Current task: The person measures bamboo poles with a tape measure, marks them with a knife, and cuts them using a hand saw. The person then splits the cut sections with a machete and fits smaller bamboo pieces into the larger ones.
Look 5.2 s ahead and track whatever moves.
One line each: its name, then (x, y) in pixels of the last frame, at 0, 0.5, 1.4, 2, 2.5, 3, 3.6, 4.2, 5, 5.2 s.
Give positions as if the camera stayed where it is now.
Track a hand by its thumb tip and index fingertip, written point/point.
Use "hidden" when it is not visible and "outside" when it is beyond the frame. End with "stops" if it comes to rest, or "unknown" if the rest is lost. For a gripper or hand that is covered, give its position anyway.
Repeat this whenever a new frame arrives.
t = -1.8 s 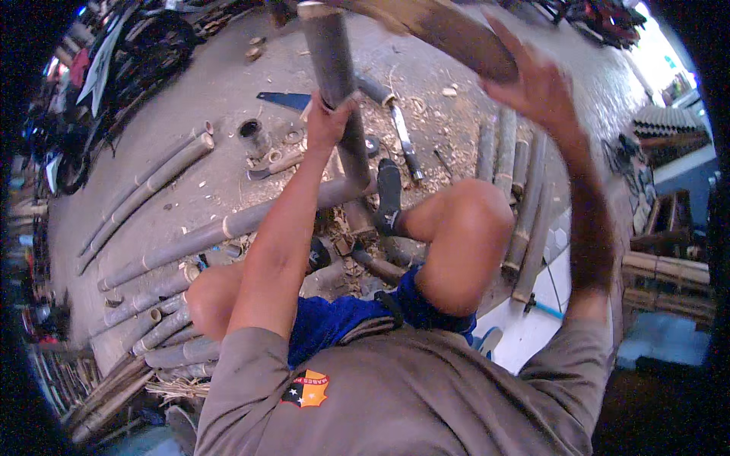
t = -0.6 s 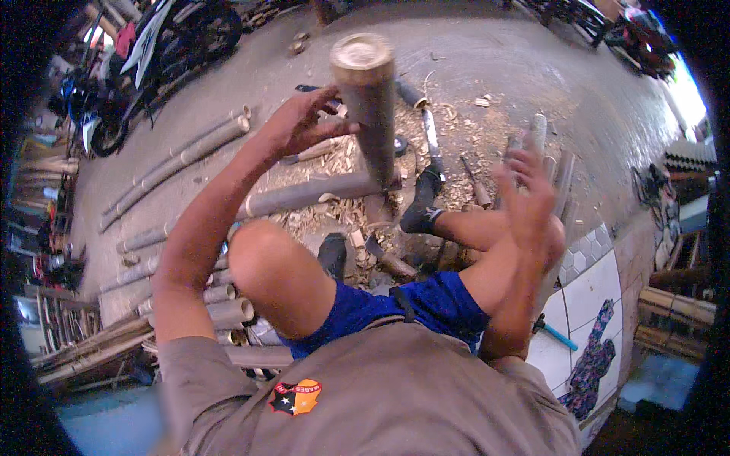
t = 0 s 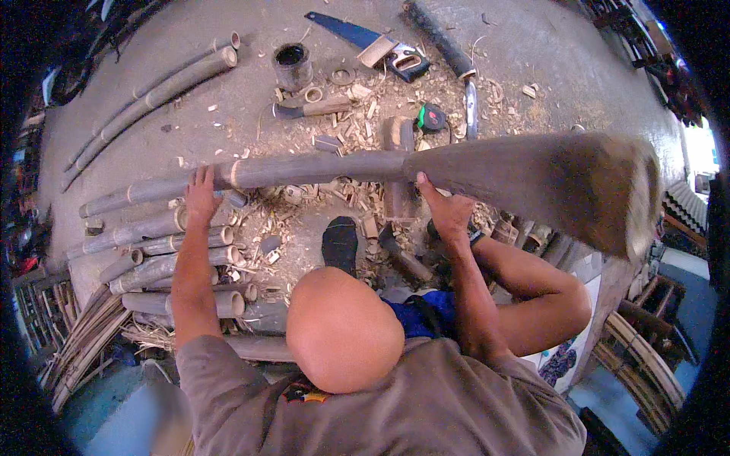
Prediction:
long bamboo pole with fitted end piece: (314, 169) (362, 145) (405, 131) (382, 140) (359, 152) (361, 148) (377, 145) (385, 151) (371, 154) (366, 154)
short notched bamboo block: (399, 182) (399, 182) (399, 182) (399, 182) (400, 178) (389, 181) (362, 172) stops
left hand: (218, 200)/(211, 165) (256, 184)/(257, 148) (234, 185)/(230, 152) (338, 175)/(332, 139) (353, 175)/(345, 137) (280, 199)/(273, 161) (323, 183)/(318, 147) (320, 186)/(317, 150) (308, 192)/(304, 153) (308, 191)/(304, 154)
right hand: (418, 180)/(427, 170) (519, 148)/(527, 148) (479, 114)/(468, 124) (481, 146)/(480, 149) (390, 206)/(420, 184) (382, 211)/(407, 182) (435, 149)/(425, 115) (429, 161)/(425, 124) (417, 163)/(416, 127) (417, 162)/(416, 127)

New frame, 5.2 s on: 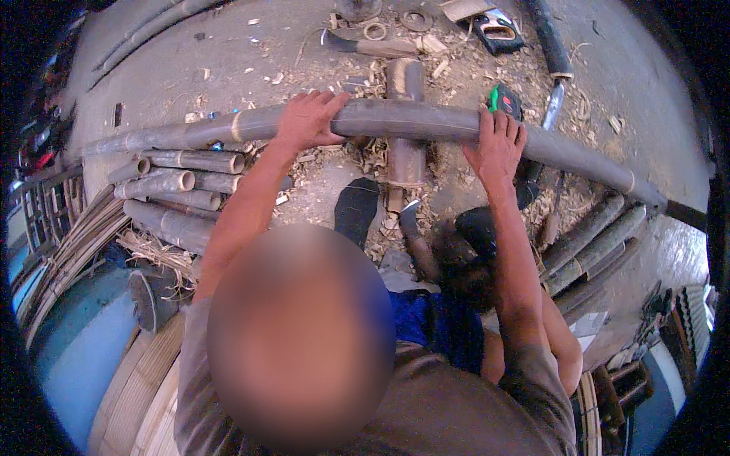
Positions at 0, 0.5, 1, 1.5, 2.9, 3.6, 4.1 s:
long bamboo pole with fitted end piece: (416, 120) (410, 121) (401, 123) (410, 123) (471, 128) (483, 131) (483, 131)
green and black tape measure: (504, 101) (504, 101) (504, 101) (504, 101) (505, 78) (387, 168) (360, 179)
left hand: (338, 140)/(343, 96) (339, 140)/(340, 98) (362, 160)/(376, 131) (365, 171)/(375, 140) (334, 139)/(337, 96) (390, 167)/(391, 117) (355, 198)/(376, 161)
right hand: (471, 147)/(485, 108) (470, 148)/(486, 113) (471, 147)/(488, 113) (471, 150)/(486, 114) (511, 73)/(506, 74) (385, 170)/(394, 147) (376, 174)/(372, 179)

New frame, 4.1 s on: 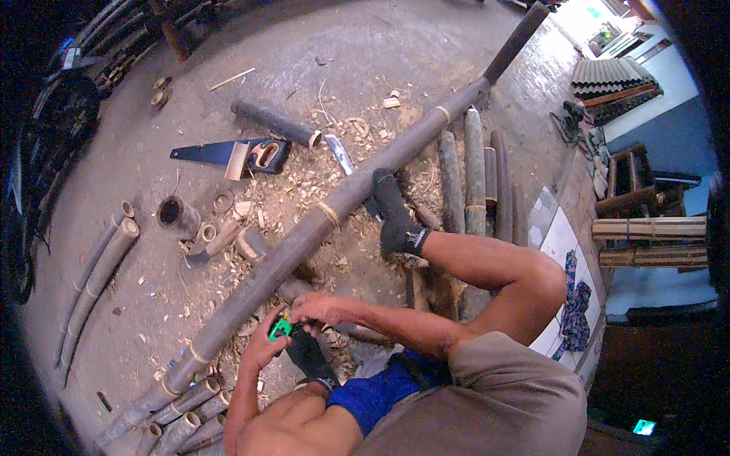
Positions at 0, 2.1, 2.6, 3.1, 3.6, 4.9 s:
green and black tape measure: (281, 329) (261, 293) (265, 285) (268, 284) (272, 284) (265, 298)
left hand: (290, 342)/(282, 310) (271, 302)/(267, 271) (274, 296)/(269, 265) (278, 294)/(271, 264) (280, 293)/(272, 267) (274, 312)/(262, 282)
right hand: (289, 317)/(293, 322) (391, 158)/(392, 163) (399, 150)/(395, 154) (401, 150)/(398, 154) (402, 147)/(406, 155) (385, 209)/(387, 208)

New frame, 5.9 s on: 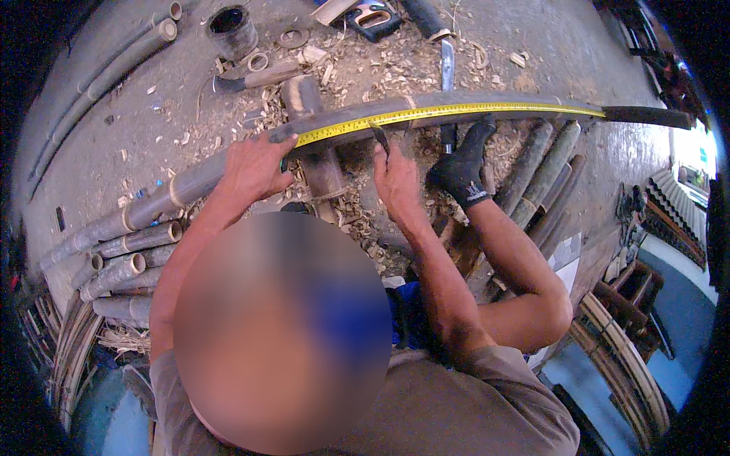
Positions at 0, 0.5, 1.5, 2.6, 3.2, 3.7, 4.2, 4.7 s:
green and black tape measure: (284, 164) (285, 164) (320, 224) (272, 224) stops
short knife with wooden handle: (387, 154) (384, 146) (378, 139) (377, 139) (379, 139) stops
left hand: (283, 178)/(291, 140) (286, 178)/(291, 141) (330, 238)/(326, 204) (352, 126)/(332, 109) (353, 131)/(331, 110) (354, 139)/(335, 108) (358, 123)/(332, 108) (355, 124)/(331, 106)

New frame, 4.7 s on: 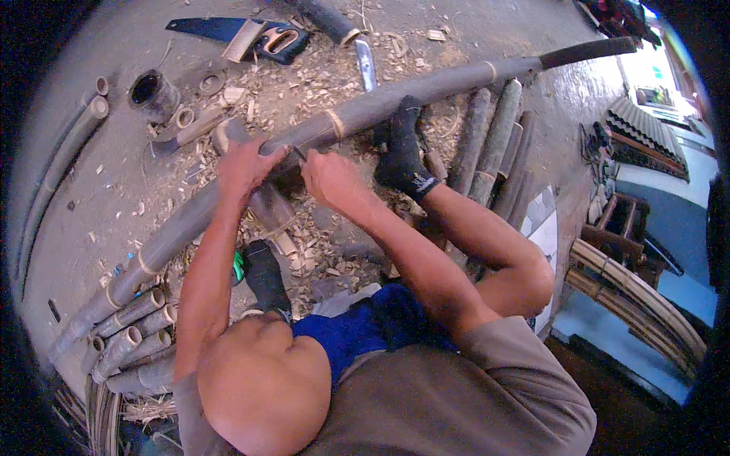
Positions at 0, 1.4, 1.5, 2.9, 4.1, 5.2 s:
long bamboo pole with fitted end piece: (299, 139) (249, 170) (257, 173) (287, 146) stops
green and black tape measure: (237, 268) hidden hidden hidden (258, 267) (241, 228)
short knife with wooden handle: (308, 164) (317, 167) (341, 184) (335, 244) hidden (338, 247)
left hand: (285, 152)/(260, 141) (292, 149)/(266, 143) (293, 147)/(267, 142) (264, 205)/(246, 175) (265, 279)/(258, 248) (246, 234)/(240, 216)
right hand: (303, 168)/(316, 169) (317, 174)/(331, 169) (326, 174)/(335, 164) (339, 242)/(336, 234) (278, 245)/(284, 247) (311, 162)/(308, 179)

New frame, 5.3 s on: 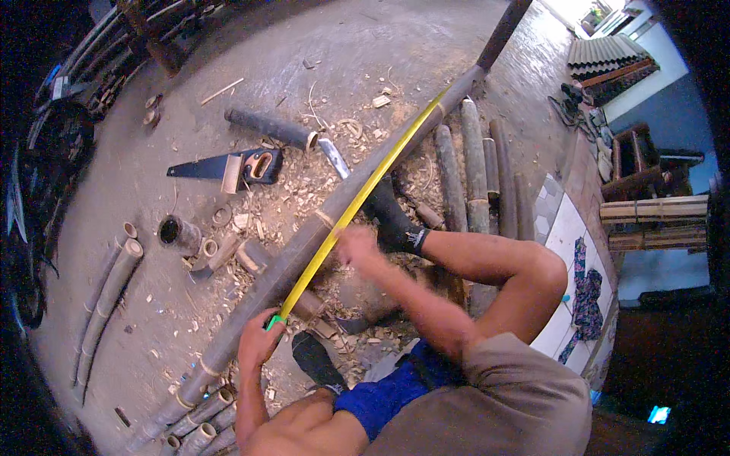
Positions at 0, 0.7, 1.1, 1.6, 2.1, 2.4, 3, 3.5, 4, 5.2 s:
green and black tape measure: (275, 324) (265, 301) (270, 287) (280, 280) (285, 282) (288, 280) (281, 295) (283, 298) (278, 294) (279, 288)
left hand: (281, 324)/(274, 312) (272, 301)/(264, 285) (279, 288)/(269, 268) (286, 281)/(277, 264) (290, 282)/(280, 264) (289, 283)/(280, 265) (282, 295)/(276, 270) (282, 300)/(276, 275) (279, 294)/(278, 277) (281, 290)/(280, 273)
right hand: (339, 227)/(340, 238) (388, 150)/(386, 155) (391, 141)/(387, 149) (400, 139)/(401, 144) (403, 141)/(406, 145) (403, 140)/(403, 147) (425, 200)/(428, 206) (405, 149)/(409, 155) (402, 137)/(408, 143) (402, 144)/(401, 151)

